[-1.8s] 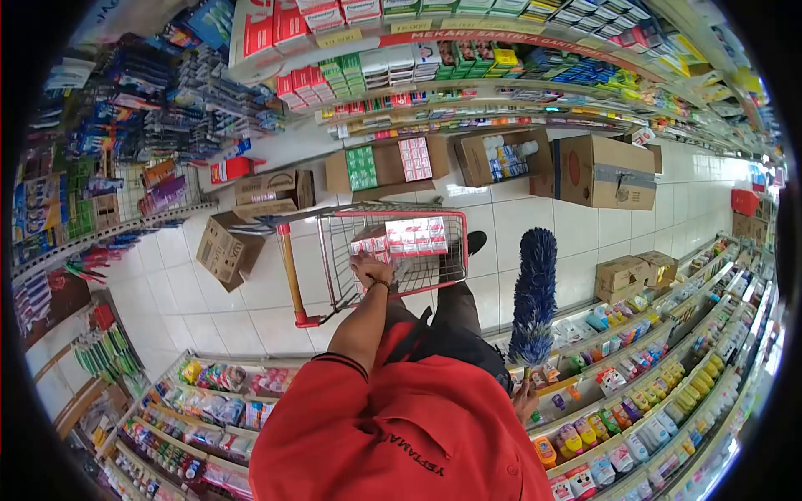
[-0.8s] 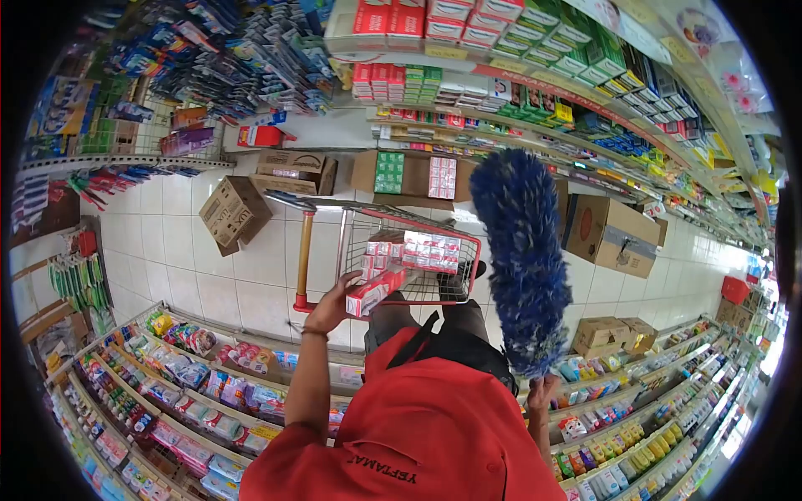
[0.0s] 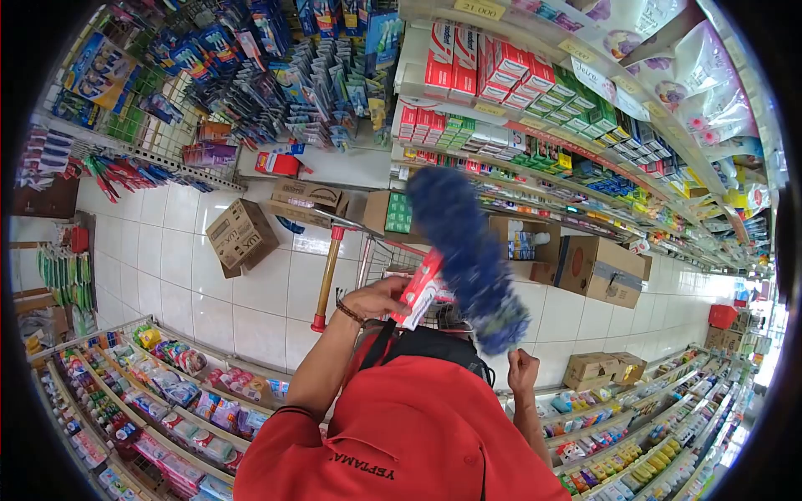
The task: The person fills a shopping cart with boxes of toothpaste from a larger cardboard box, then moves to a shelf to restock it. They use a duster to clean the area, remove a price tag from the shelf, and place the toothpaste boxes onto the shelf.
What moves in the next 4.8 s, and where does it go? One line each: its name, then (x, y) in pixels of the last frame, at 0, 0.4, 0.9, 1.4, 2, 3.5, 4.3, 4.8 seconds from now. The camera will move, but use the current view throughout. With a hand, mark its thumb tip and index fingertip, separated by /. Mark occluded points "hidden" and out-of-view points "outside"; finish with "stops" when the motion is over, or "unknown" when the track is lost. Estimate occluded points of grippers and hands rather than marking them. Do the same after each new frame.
blue fluffy duster: (466, 261) (425, 266) (441, 252) (483, 232) (460, 236) (477, 229) (466, 217) (407, 263)
red and white Pepsodent toothpaste box: (421, 288) (419, 233) (399, 292) (399, 275) (388, 283) (409, 246) (414, 281) (421, 242)
left hand: (411, 314)/(427, 291) (397, 288)/(413, 260) (398, 264)/(416, 264) (404, 277)/(415, 265) (376, 255)/(403, 276) (398, 220)/(423, 233) (411, 242)/(434, 259) (407, 238)/(423, 236)
right hand: (509, 352)/(515, 364) (501, 360)/(507, 367) (489, 361)/(492, 367) (497, 350)/(497, 358) (484, 347)/(486, 359) (488, 348)/(488, 356) (492, 333)/(493, 340) (489, 348)/(498, 355)

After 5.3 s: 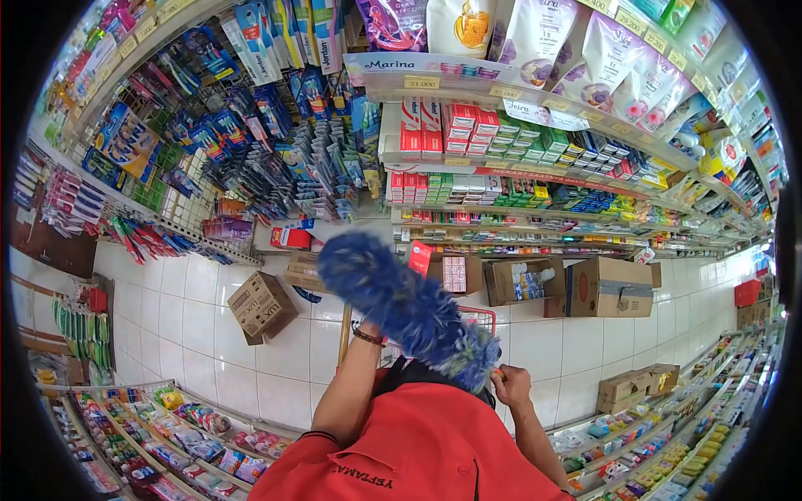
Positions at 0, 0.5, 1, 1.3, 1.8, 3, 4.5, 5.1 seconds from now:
blue fluffy duster: (406, 308) (407, 307) (423, 301) (478, 265) (445, 282) (510, 324) (527, 298) (528, 345)
red and white Pepsodent toothpaste box: (414, 271) (422, 280) (401, 341) (410, 310) (400, 308) (386, 129) stops
left hand: (393, 272)/(411, 285) (403, 291)/(410, 287) (415, 303)/(414, 283) (418, 314)/(416, 287) (396, 287)/(403, 290) (392, 114)/(383, 106) (387, 142)/(383, 135) (421, 349)/(412, 343)
right hand: (492, 369)/(501, 376) (492, 369)/(502, 374) (503, 371)/(511, 378) (512, 363)/(516, 373) (509, 364)/(514, 372) (513, 408)/(510, 420) (533, 381)/(528, 398) (523, 417)/(518, 428)

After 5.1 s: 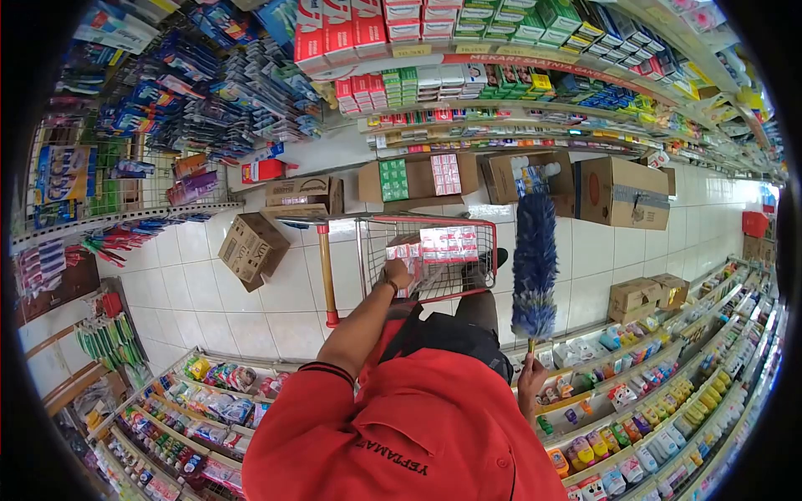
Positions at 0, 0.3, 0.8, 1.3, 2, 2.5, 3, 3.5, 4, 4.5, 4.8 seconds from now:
blue fluffy duster: (535, 267) (535, 303) (553, 260) (485, 230) (437, 214) (524, 211) (440, 249) (509, 225) (476, 209) (457, 159) (485, 173)
red and white Pepsodent toothpaste box: hidden hidden (402, 269) (377, 294) (386, 272) (423, 290) (366, 279) (314, 239) (261, 300) (353, 356) (376, 351)
red-trimmed wire shopping cart: (420, 259) (420, 259) (420, 259) (420, 259) (420, 259) (420, 259) (420, 259) (382, 291) (352, 310) (415, 353) (415, 353)
left hand: (413, 275)/(404, 268) (402, 281)/(390, 276) (420, 278)/(396, 269) (367, 327)/(377, 303) (381, 290)/(386, 236) (404, 316)/(422, 286) (373, 294)/(380, 252) (297, 275)/(293, 238) (276, 330)/(241, 301) (371, 369)/(334, 344) (394, 366)/(357, 341)
right hand: (530, 354)/(526, 363) (535, 379)/(533, 394) (570, 347)/(567, 362) (555, 320)/(554, 335) (518, 326)/(524, 335) (529, 329)/(519, 344) (506, 355)/(508, 358) (528, 344)/(522, 355) (533, 308)/(531, 324) (546, 245)/(544, 258) (561, 251)/(558, 263)

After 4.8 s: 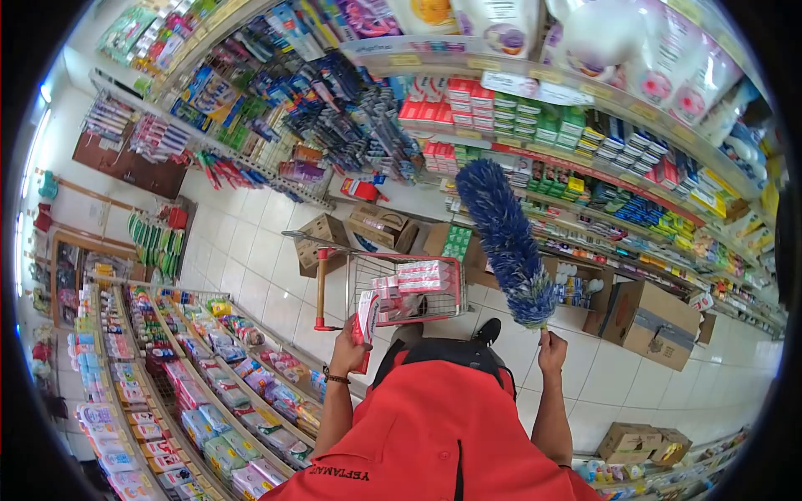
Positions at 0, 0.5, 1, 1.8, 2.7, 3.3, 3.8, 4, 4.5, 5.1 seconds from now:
blue fluffy duster: (506, 244) (414, 281) (393, 246) (450, 216) (343, 221) (370, 200) (354, 229) (347, 223) (343, 239) (343, 240)
red and white Pepsodent toothpaste box: (363, 329) (390, 262) (356, 257) (388, 241) (311, 262) (327, 255) (310, 249) (334, 274) (349, 208) (347, 203)
left hand: (369, 348)/(356, 315) (381, 261)/(393, 260) (353, 229)/(367, 233) (367, 235)/(391, 241) (293, 235)/(320, 247) (324, 253)/(334, 238) (294, 219)/(314, 210) (321, 236)/(345, 240) (325, 232)/(357, 231) (336, 231)/(358, 237)
right hand: (545, 330)/(542, 342) (501, 336)/(505, 341) (459, 324)/(464, 330) (488, 317)/(492, 328) (422, 287)/(436, 291) (433, 288)/(442, 302) (432, 301)/(441, 308) (423, 296)/(435, 304) (424, 310)/(435, 315) (427, 315)/(438, 317)

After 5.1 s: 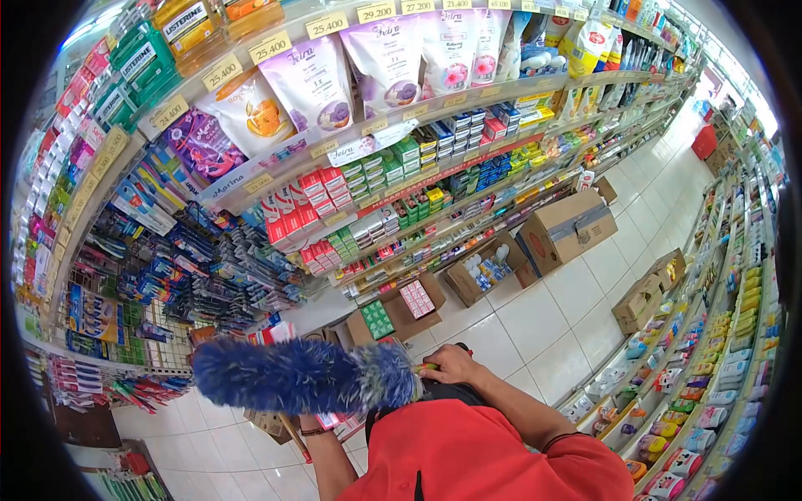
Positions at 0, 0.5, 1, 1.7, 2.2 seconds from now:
blue fluffy duster: (305, 376) (318, 303) (327, 292) (305, 386) (311, 397)
red and white Pepsodent toothpaste box: (286, 341) (322, 378) (313, 376) hidden hidden
left hand: (296, 371)/(317, 362) (306, 377)/(327, 365) (298, 374)/(324, 369) (295, 370)/(299, 361) (273, 390)/(285, 372)
right hand: (420, 373)/(429, 368) (422, 357)/(431, 357) (420, 351)/(431, 353) (409, 380)/(426, 372) (412, 384)/(426, 378)

